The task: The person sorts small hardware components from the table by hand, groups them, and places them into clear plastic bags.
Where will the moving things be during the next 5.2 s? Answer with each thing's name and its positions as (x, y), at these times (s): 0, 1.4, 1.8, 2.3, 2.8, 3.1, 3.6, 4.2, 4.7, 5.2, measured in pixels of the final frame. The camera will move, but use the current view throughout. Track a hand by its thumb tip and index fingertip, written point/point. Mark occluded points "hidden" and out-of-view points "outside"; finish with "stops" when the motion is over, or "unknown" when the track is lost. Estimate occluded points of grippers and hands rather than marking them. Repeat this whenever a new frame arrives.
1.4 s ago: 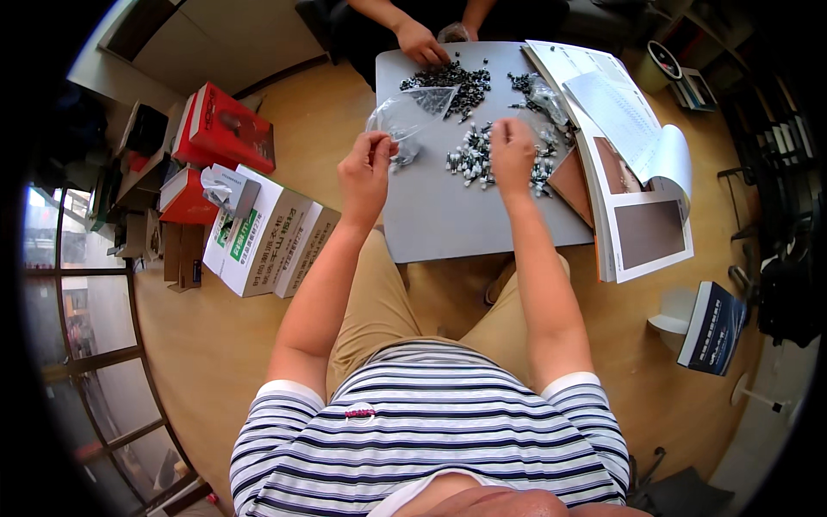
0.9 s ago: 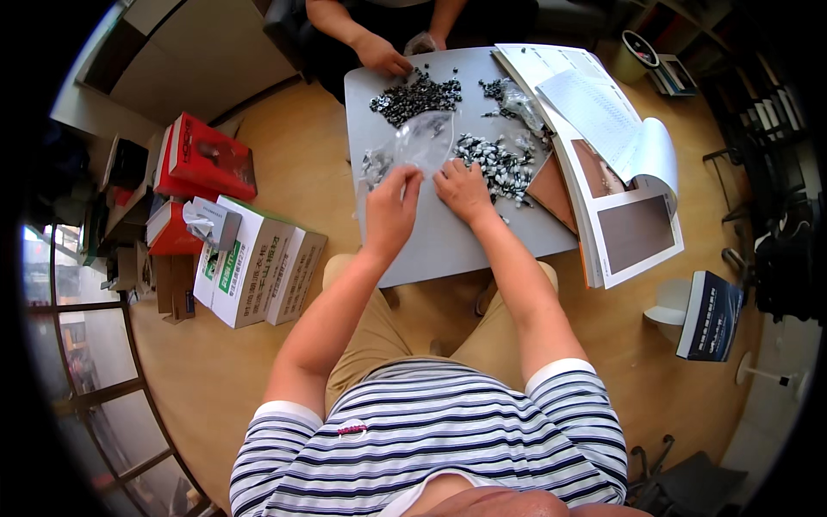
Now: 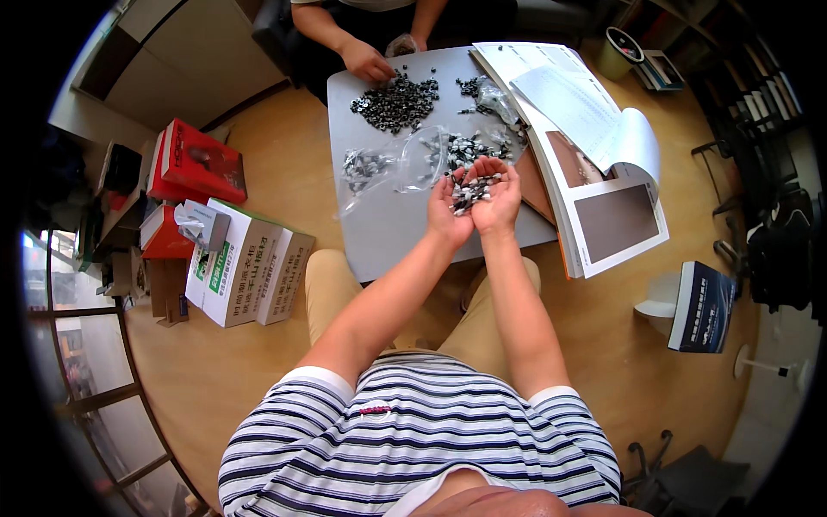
handful of black-and-white connector pins: (472, 191) (436, 221) (424, 228) (415, 229) (439, 216) (451, 220) (388, 220) (420, 228) hidden hidden
left hand: (441, 177)/(461, 168) (422, 205)/(437, 193) (416, 210)/(431, 197) (404, 209)/(420, 197) (417, 199)/(433, 188) (422, 193)/(434, 178) (372, 209)/(390, 192) (393, 198)/(434, 191) (400, 150)/(401, 152) (284, 330)/(288, 333)
right hand: (509, 167)/(493, 163) (461, 210)/(457, 201) (438, 228)/(438, 219) (447, 143)/(440, 150) (471, 206)/(454, 193) (485, 217)/(466, 200) (498, 176)/(470, 177) (482, 172)/(462, 173) (492, 181)/(465, 183) (488, 187)/(470, 189)

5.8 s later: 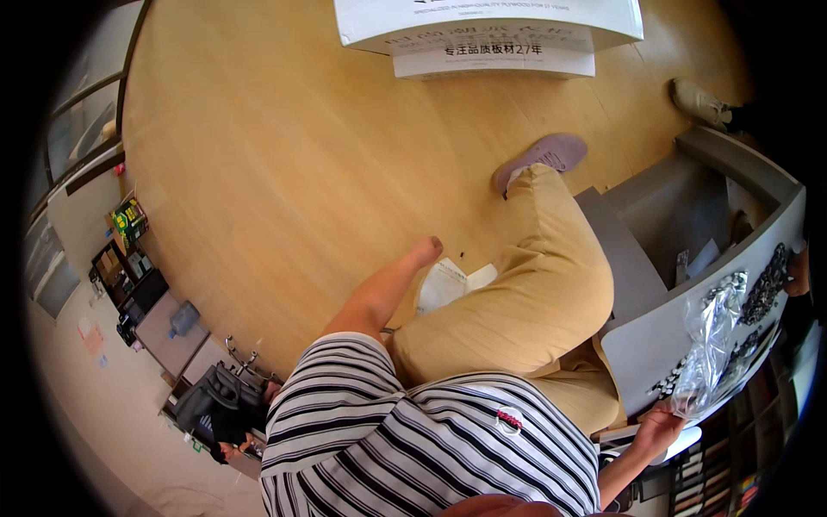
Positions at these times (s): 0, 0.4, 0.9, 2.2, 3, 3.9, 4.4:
handful of black-and-white connector pins: hidden hidden hidden hidden hidden (682, 348) (682, 376)
left hand: (442, 248)/(440, 247) (434, 213)/(427, 192) (437, 286)/(400, 220) (546, 357)/(554, 340) (503, 312)/(503, 300) (680, 382)/(697, 376) (699, 350)/(719, 361)
right hand: (690, 408)/(687, 402) (505, 319)/(507, 330) (447, 255)/(446, 250) (643, 372)/(669, 396) (649, 360)/(676, 376) (674, 345)/(681, 344) (684, 386)/(694, 379)

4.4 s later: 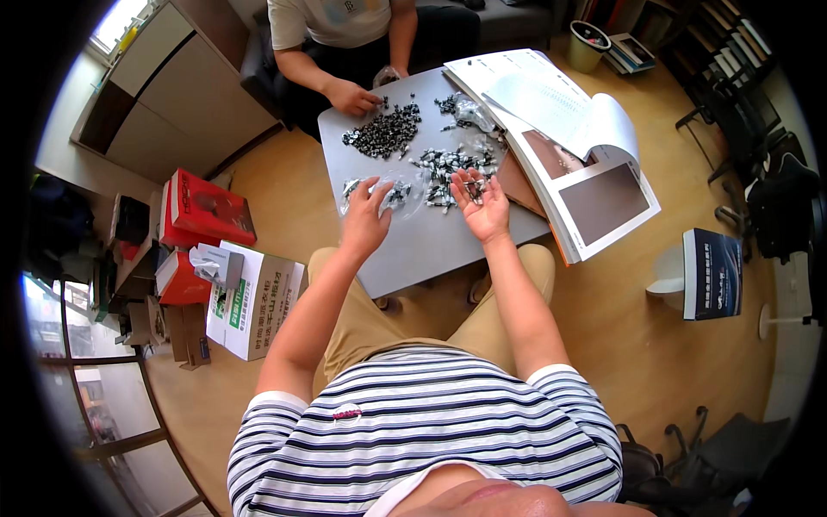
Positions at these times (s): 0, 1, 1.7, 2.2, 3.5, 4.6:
handful of black-and-white connector pins: (474, 189) (427, 199) hidden hidden hidden hidden
handful of black-and-white connector pins: hidden hidden (468, 187) (477, 186) (478, 229) (431, 255)
left hand: (386, 210)/(390, 184) (394, 206)/(399, 186) (382, 202)/(385, 177) (395, 224)/(394, 199) (442, 227)/(448, 228) (429, 236)/(446, 231)
right hand: (493, 176)/(473, 172) (443, 175)/(425, 183) (451, 194)/(458, 183) (479, 174)/(473, 170) (491, 214)/(467, 205) (527, 229)/(526, 220)

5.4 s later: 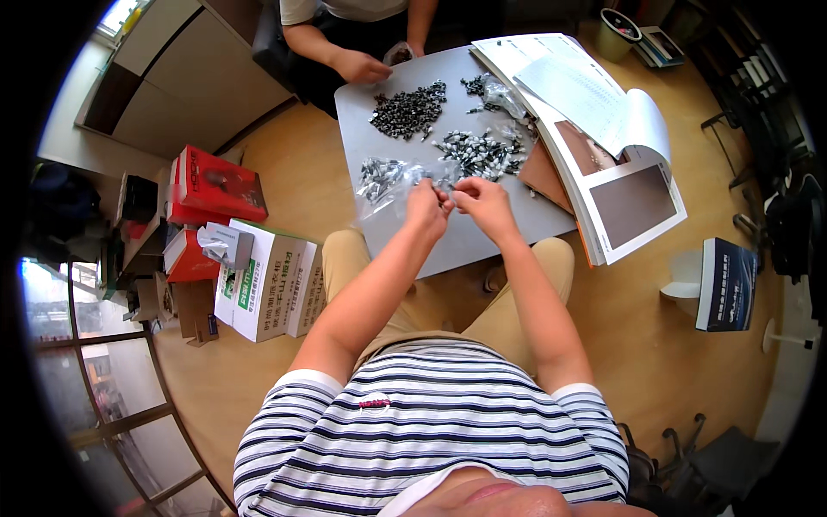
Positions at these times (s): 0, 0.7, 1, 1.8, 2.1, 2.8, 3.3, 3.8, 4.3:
handful of black-and-white connector pins: hidden hidden hidden (484, 198) (482, 199) (460, 195) (433, 216) (454, 232) (446, 200)
left hand: (433, 180)/(439, 185) (400, 190)/(397, 181) (423, 212)/(421, 203) (484, 220)/(470, 198) (468, 221)/(459, 206) (426, 204)/(431, 208) (423, 198)/(449, 191) (437, 209)/(470, 208) (432, 184)/(448, 180)
right hand: (460, 193)/(459, 187) (435, 150)/(436, 135) (445, 146)/(445, 142) (520, 184)/(487, 169) (518, 190)/(484, 173) (496, 180)/(456, 175) (484, 173)/(440, 178) (495, 202)/(507, 198) (502, 196)/(507, 196)

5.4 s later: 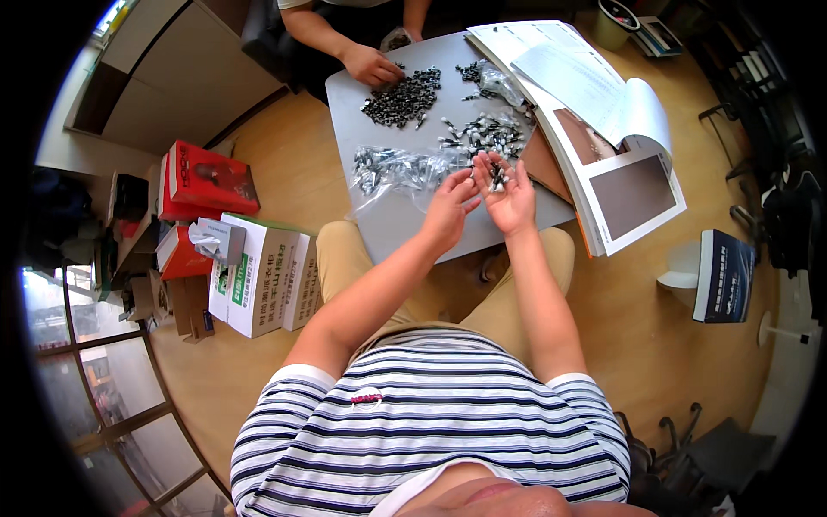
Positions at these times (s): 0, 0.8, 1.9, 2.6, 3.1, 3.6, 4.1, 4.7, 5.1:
handful of black-and-white connector pins: (498, 176) (489, 190) (459, 184) hidden hidden hidden hidden hidden hidden
handful of black-and-white connector pins: hidden hidden hidden (483, 158) (502, 167) (501, 185) (501, 206) (496, 214) (493, 216)
left hand: (469, 180)/(471, 173) (470, 197)/(466, 192) (403, 208)/(413, 220) (445, 233)/(446, 252) (457, 217)/(468, 226) (465, 204)/(468, 204) (476, 188)/(474, 192) (464, 181)/(470, 191) (478, 195)/(472, 201)
right hand: (521, 160)/(494, 154) (529, 177)/(489, 162) (486, 158)/(449, 161) (461, 173)/(475, 149) (509, 156)/(498, 152) (540, 171)/(502, 157) (545, 188)/(501, 171) (539, 186)/(491, 173) (536, 186)/(486, 176)

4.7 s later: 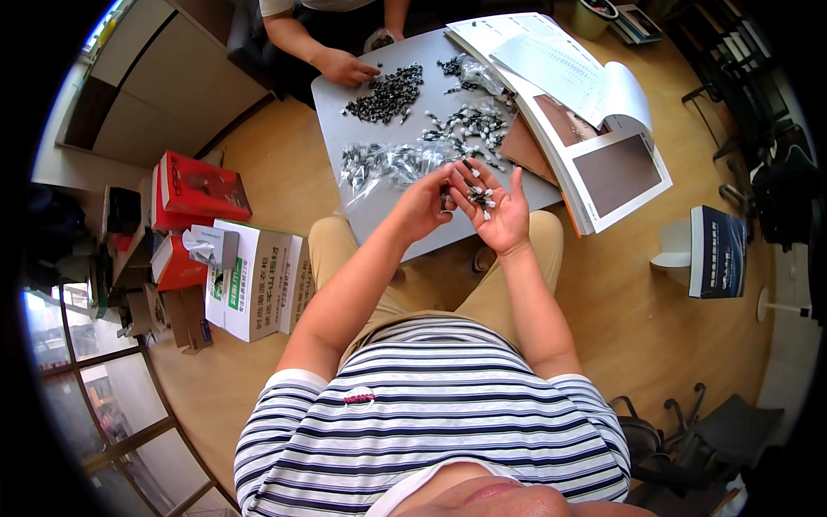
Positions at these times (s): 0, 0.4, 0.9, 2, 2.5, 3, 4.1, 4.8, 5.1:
clear plastic bag of hardware: (390, 167) (390, 167) (390, 167) (390, 167) (390, 167) (386, 167) (372, 148) (395, 162) (395, 162)
handful of black-and-white connector pins: (481, 198) (479, 201) (477, 198) (452, 200) (401, 165) hidden hidden hidden hidden
handful of black-and-white connector pins: hidden hidden hidden hidden hidden hidden (459, 140) (476, 142) (482, 151)
left hand: (448, 168)/(454, 178) (462, 182)/(457, 188) (419, 160)/(420, 159) (453, 181)/(463, 184) (393, 148)/(398, 148) (401, 158)/(404, 154) (391, 166)/(391, 162) (444, 224)/(453, 206) (437, 207)/(441, 185)
right hand: (521, 168)/(473, 159) (518, 169)/(469, 162) (513, 166)/(465, 163) (490, 168)/(491, 153) (495, 174)/(500, 166) (491, 168)/(493, 158) (443, 155)/(451, 144) (472, 143)/(473, 140) (498, 138)/(479, 135)

